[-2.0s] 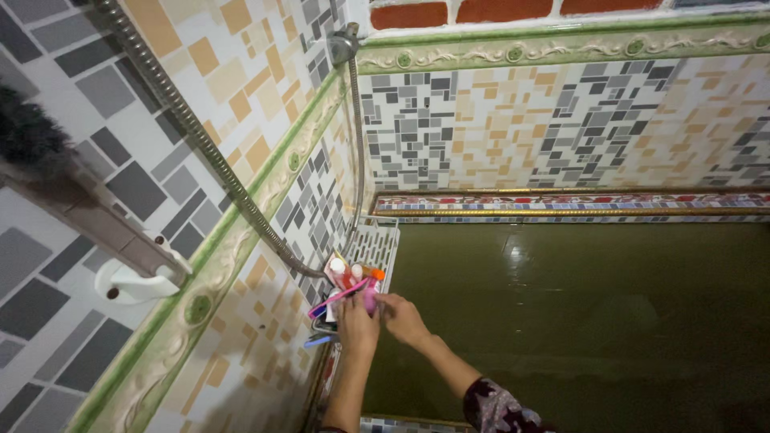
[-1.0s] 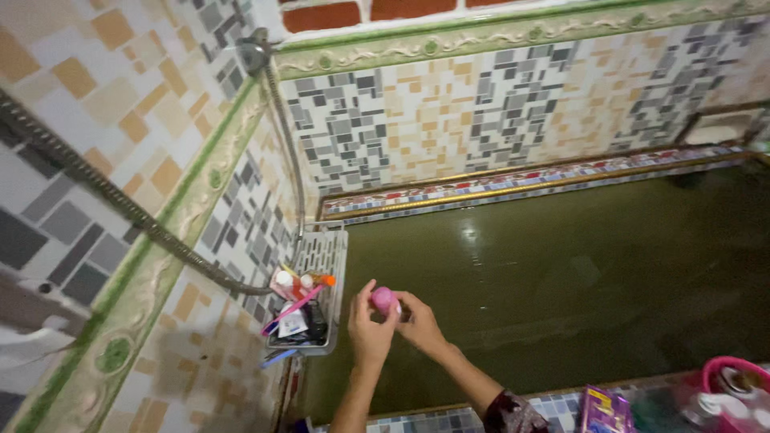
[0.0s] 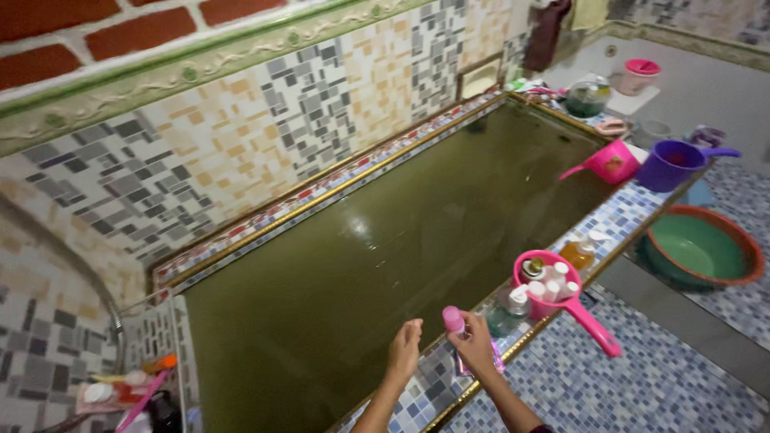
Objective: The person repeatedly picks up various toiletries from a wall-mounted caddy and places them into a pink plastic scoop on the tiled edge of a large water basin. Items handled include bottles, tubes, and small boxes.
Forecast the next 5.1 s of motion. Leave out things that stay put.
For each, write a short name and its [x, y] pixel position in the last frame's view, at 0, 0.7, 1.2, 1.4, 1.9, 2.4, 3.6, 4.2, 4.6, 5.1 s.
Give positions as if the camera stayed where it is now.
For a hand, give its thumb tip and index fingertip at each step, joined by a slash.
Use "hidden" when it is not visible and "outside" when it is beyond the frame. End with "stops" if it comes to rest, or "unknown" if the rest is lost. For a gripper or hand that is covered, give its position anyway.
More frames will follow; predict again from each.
small pink bottle: [455, 322] [511, 341] [523, 333] [523, 331] [522, 322] [521, 322] [531, 316] stops
left hand: [415, 322]/[422, 320] [495, 312]/[487, 296] [506, 294]/[511, 289] [504, 290]/[509, 285] [498, 283]/[503, 277] [499, 283]/[498, 274] [357, 334]/[357, 328] [250, 374]/[246, 368] [189, 422]/[160, 421] [188, 420]/[176, 418]
right hand: [449, 332]/[456, 311] [499, 351]/[511, 335] [511, 337]/[525, 323] [511, 335]/[525, 320] [511, 326]/[523, 311] [510, 328]/[530, 308] [374, 321]/[373, 317] [262, 360]/[262, 357] [222, 402]/[207, 395] [213, 407]/[198, 398]

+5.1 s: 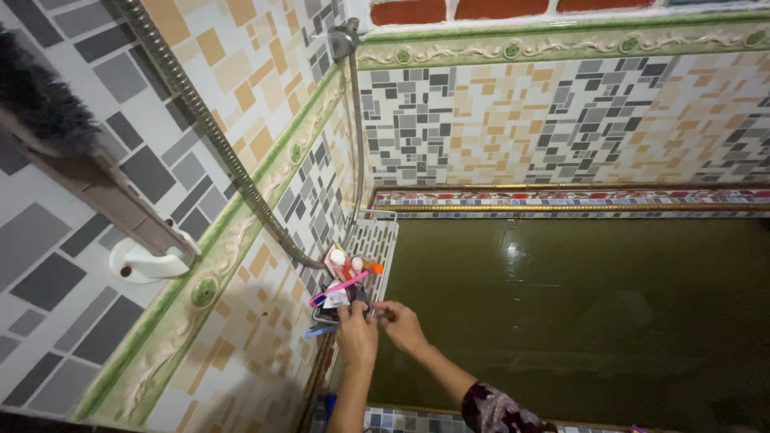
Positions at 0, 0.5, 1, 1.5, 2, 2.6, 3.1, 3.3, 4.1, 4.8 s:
small black bottle: [362, 301] [363, 295] [436, 307] [533, 346] [621, 389] outside outside outside outside outside
left hand: [369, 316]/[363, 309] [369, 293]/[363, 283] [428, 291]/[424, 283] [522, 328]/[522, 319] [608, 380]/[606, 362] outside outside outside outside [545, 369]/[549, 363]
right hand: [382, 320]/[376, 305] [388, 319]/[392, 293] [425, 319]/[431, 302] [542, 340]/[525, 341] [608, 395]/[609, 385] outside outside outside outside [561, 356]/[559, 357]

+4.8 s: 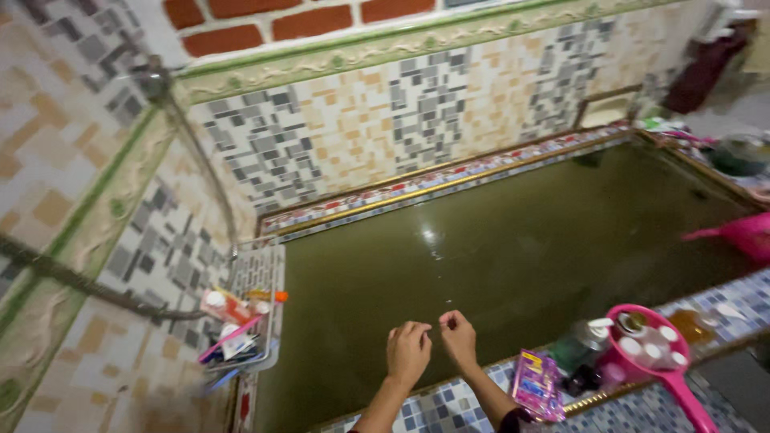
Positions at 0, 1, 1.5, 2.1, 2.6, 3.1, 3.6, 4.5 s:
white-capped bottle of red liquid: [226, 307] [226, 307] [226, 305] [240, 307] [278, 295] [392, 295] [487, 319] [687, 321]
left hand: [425, 335]/[427, 328] [260, 318]/[246, 312] [223, 310]/[221, 311] [233, 323]/[229, 312] [287, 315]/[268, 297] [395, 314]/[387, 291] [494, 337]/[486, 316] [575, 349]/[572, 320]
right hand: [443, 319]/[442, 320] [289, 311]/[287, 308] [222, 306]/[224, 284] [228, 306]/[231, 293] [269, 284]/[275, 273] [388, 303]/[388, 284] [492, 314]/[493, 302] [693, 311]/[714, 307]

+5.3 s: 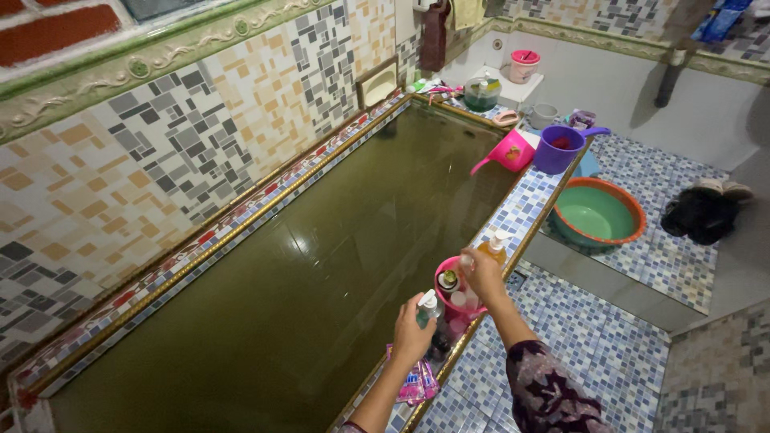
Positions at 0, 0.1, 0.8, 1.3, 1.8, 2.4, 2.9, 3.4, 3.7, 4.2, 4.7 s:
pale pink tube: outside outside outside outside outside outside outside outside outside outside [215, 369]
left hand: [434, 319]/[421, 293] [433, 319]/[420, 293] [423, 322]/[411, 298] [356, 325]/[347, 311] [256, 376]/[243, 367] outside outside outside outside outside [202, 415]/[184, 407]
right hand: [464, 264]/[464, 251] [464, 270]/[464, 255] [456, 272]/[457, 255] [350, 312]/[345, 301] [248, 370]/[239, 362] outside outside outside outside outside [221, 370]/[217, 375]

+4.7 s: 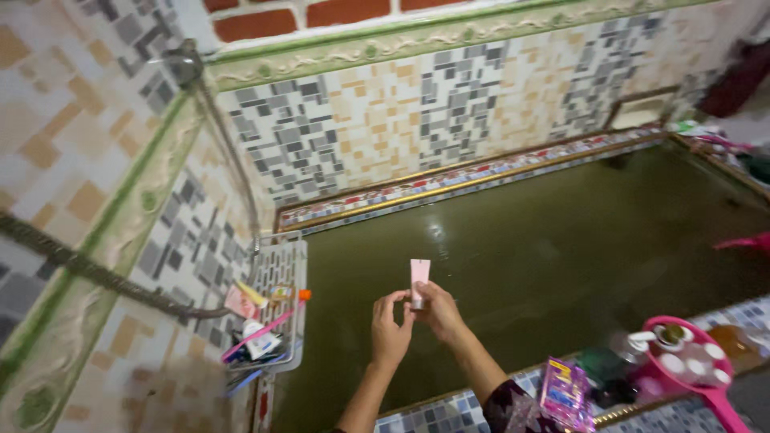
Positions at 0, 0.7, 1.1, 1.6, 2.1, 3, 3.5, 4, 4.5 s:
pale pink tube: [419, 281] [607, 316] [676, 348] [709, 378] [683, 372] hidden hidden hidden hidden
left hand: [408, 306]/[403, 293] [546, 336]/[549, 318] [607, 371]/[620, 334] [616, 378]/[633, 336] [617, 379]/[635, 339] [494, 317]/[493, 302] [406, 316]/[402, 305] [344, 319]/[338, 312] [295, 306]/[289, 303]
right hand: [421, 285]/[415, 287] [619, 326]/[609, 315] [690, 362]/[690, 352] [703, 375]/[729, 380] [671, 374]/[697, 367] [503, 298]/[507, 289] [409, 299]/[407, 291] [346, 303]/[344, 296] [307, 294]/[310, 278]

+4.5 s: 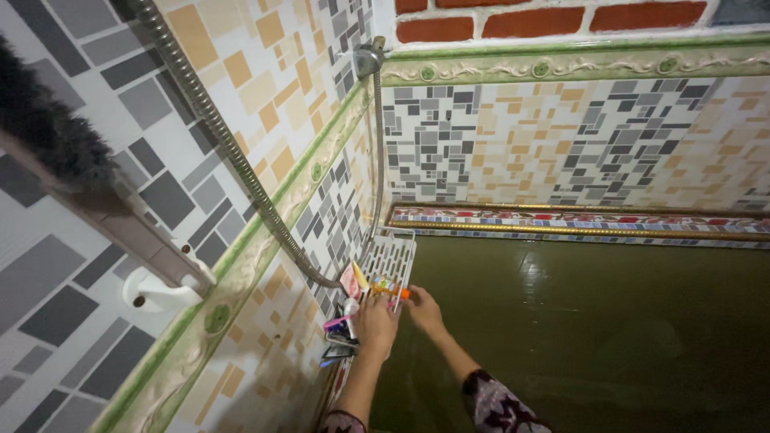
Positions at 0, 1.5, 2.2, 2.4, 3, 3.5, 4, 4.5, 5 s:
small yellow bottle with orange cap: [392, 291] [489, 334] outside outside outside outside outside outside hidden
left hand: [393, 306]/[387, 300] [494, 353]/[484, 326] outside/[665, 408] outside outside outside outside outside outside
right hand: [403, 297]/[410, 282] [507, 325]/[506, 314] outside/[762, 428] outside outside outside outside outside outside

